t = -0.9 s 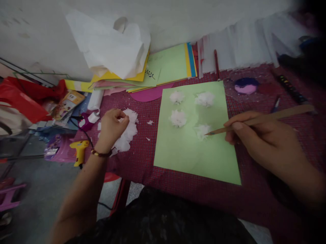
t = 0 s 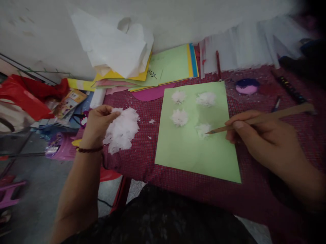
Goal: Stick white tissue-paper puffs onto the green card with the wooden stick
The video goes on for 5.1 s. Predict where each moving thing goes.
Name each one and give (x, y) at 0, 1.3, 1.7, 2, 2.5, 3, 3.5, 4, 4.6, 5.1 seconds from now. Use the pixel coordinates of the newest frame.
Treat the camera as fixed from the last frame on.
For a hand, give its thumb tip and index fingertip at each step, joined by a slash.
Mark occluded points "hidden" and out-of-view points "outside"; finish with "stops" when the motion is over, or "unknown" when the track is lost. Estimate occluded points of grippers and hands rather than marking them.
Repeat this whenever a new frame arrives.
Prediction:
wooden stick: (260, 120) (271, 114) (248, 115) (243, 117) (240, 120) (238, 120) (258, 112) (249, 115) (262, 113) (244, 121)
small white tissue piece: hidden (143, 129) (169, 123) (192, 118) (193, 120) (198, 124) (204, 131) (207, 129) (214, 131) hidden
left hand: (121, 113)/(115, 114) (147, 132)/(145, 134) unknown
right hand: (234, 123)/(227, 130) (244, 116)/(237, 121) (234, 115)/(233, 122) (228, 118)/(229, 124) (226, 121)/(221, 126) (225, 120)/(220, 125) (242, 112)/(237, 119) (235, 116)/(228, 121) (246, 113)/(237, 122) (230, 123)/(222, 129)

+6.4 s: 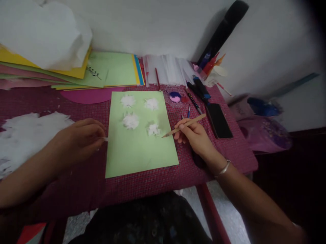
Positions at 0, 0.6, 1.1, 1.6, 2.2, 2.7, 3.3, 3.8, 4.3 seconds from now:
wooden stick: (184, 126) (178, 120) (176, 121) (178, 119) (180, 123) (171, 148) (189, 126) (186, 126) (183, 126)
small white tissue piece: (105, 139) (134, 133) (134, 135) (157, 138) (157, 130) hidden hidden hidden hidden
left hand: (104, 140)/(103, 141) (134, 133)/(132, 136) (133, 134)/(131, 138) (154, 135)/(155, 137) (155, 130)/(152, 132) (127, 107)/(124, 110) (77, 129)/(78, 130) (74, 143)/(74, 133) (41, 137)/(37, 139)
right hand: (177, 124)/(176, 128) (172, 119)/(170, 122) (171, 120)/(170, 123) (171, 117)/(170, 120) (173, 123)/(169, 127) (166, 144)/(160, 146) (176, 128)/(170, 131) unknown

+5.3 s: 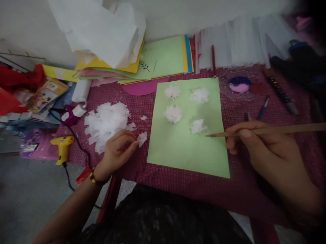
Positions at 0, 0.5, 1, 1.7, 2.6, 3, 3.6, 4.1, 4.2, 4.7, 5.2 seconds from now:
wooden stick: (266, 131) (272, 131) (257, 125) (242, 132) (269, 129) (262, 129) (248, 131) (245, 132) (248, 130) (280, 122) (275, 127)
small white tissue piece: hidden (139, 136) (157, 134) (187, 131) (211, 132) (207, 128) (207, 127) hidden hidden hidden hidden
right hand: (238, 130)/(226, 137) (241, 127)/(229, 133) (244, 120)/(233, 127) (227, 131)/(215, 131) (250, 126)/(241, 137) (244, 127)/(236, 140) (236, 129)/(225, 136) (233, 131)/(220, 131) (237, 128)/(223, 130) (262, 116)/(245, 122) (257, 123)/(242, 129)

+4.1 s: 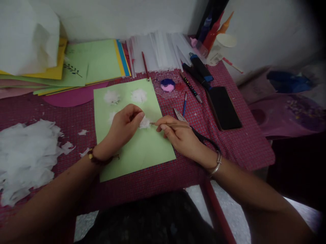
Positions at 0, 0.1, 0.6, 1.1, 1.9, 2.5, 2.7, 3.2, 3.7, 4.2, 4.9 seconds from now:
wooden stick: (170, 125) (171, 123) (184, 113) (182, 117) (174, 120) (172, 120) (183, 113) (175, 119) (171, 118) (181, 112) (166, 128)
left hand: (142, 115)/(142, 118) (141, 116)/(142, 118) (148, 129)/(150, 131) (147, 128)/(148, 132) (137, 121)/(140, 117) (133, 120)/(138, 112) (134, 122)/(137, 118) (144, 122)/(145, 123) (141, 123)/(141, 124) (143, 121)/(150, 124) (122, 126)/(127, 122)
right hand: (162, 126)/(155, 128) (163, 123)/(157, 127) (173, 110)/(168, 117) (172, 117)/(166, 123) (165, 122)/(160, 128) (165, 120)/(160, 128) (173, 111)/(167, 116) (166, 119)/(161, 126) (162, 119)/(156, 125) (170, 110)/(165, 115) (156, 130)/(149, 130)

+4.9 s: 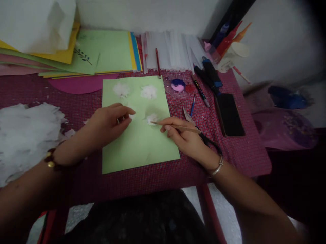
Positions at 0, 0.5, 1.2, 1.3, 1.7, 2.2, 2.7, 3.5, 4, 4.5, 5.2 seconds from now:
wooden stick: (176, 127) (193, 116) (187, 121) (186, 123) (176, 128) (171, 134) (192, 116) (187, 117) (178, 130) (189, 128) (188, 125)
small white tissue piece: hidden (90, 147) (85, 145) (101, 144) (163, 132) (160, 139) (138, 109) (155, 120) (154, 120) hidden hidden
left hand: (130, 119)/(135, 116) (87, 121)/(90, 122) (85, 145)/(81, 149) (95, 143)/(91, 146) (154, 135)/(151, 137) (150, 144)/(154, 134) (139, 109)/(136, 109) (149, 127)/(152, 124) (151, 121)/(152, 121) (146, 114)/(148, 112) (56, 135)/(61, 132)
right hand: (166, 127)/(158, 126) (179, 116)/(174, 117) (172, 123)/(167, 124) (171, 124)/(165, 124) (163, 136)/(170, 133) (159, 142)/(164, 141) (186, 110)/(175, 115) (177, 116)/(170, 119) (167, 130)/(159, 130) (173, 126)/(166, 128) (172, 125)/(167, 131)

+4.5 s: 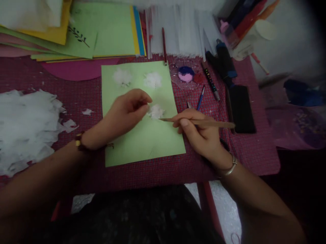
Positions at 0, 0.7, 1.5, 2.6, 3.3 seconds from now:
wooden stick: (197, 123) (195, 119) (203, 109) (198, 113) (188, 117)
small white tissue piece: (70, 125) (70, 125) (119, 115) (165, 117) hidden
left hand: (147, 105)/(149, 103) (50, 126)/(56, 123) (111, 112)/(110, 110) (167, 111)/(164, 117) (145, 162)/(149, 154)
right hand: (178, 120)/(170, 122) (177, 118)/(170, 125) (188, 106)/(184, 114) (185, 111)/(184, 123) (176, 116)/(169, 118)

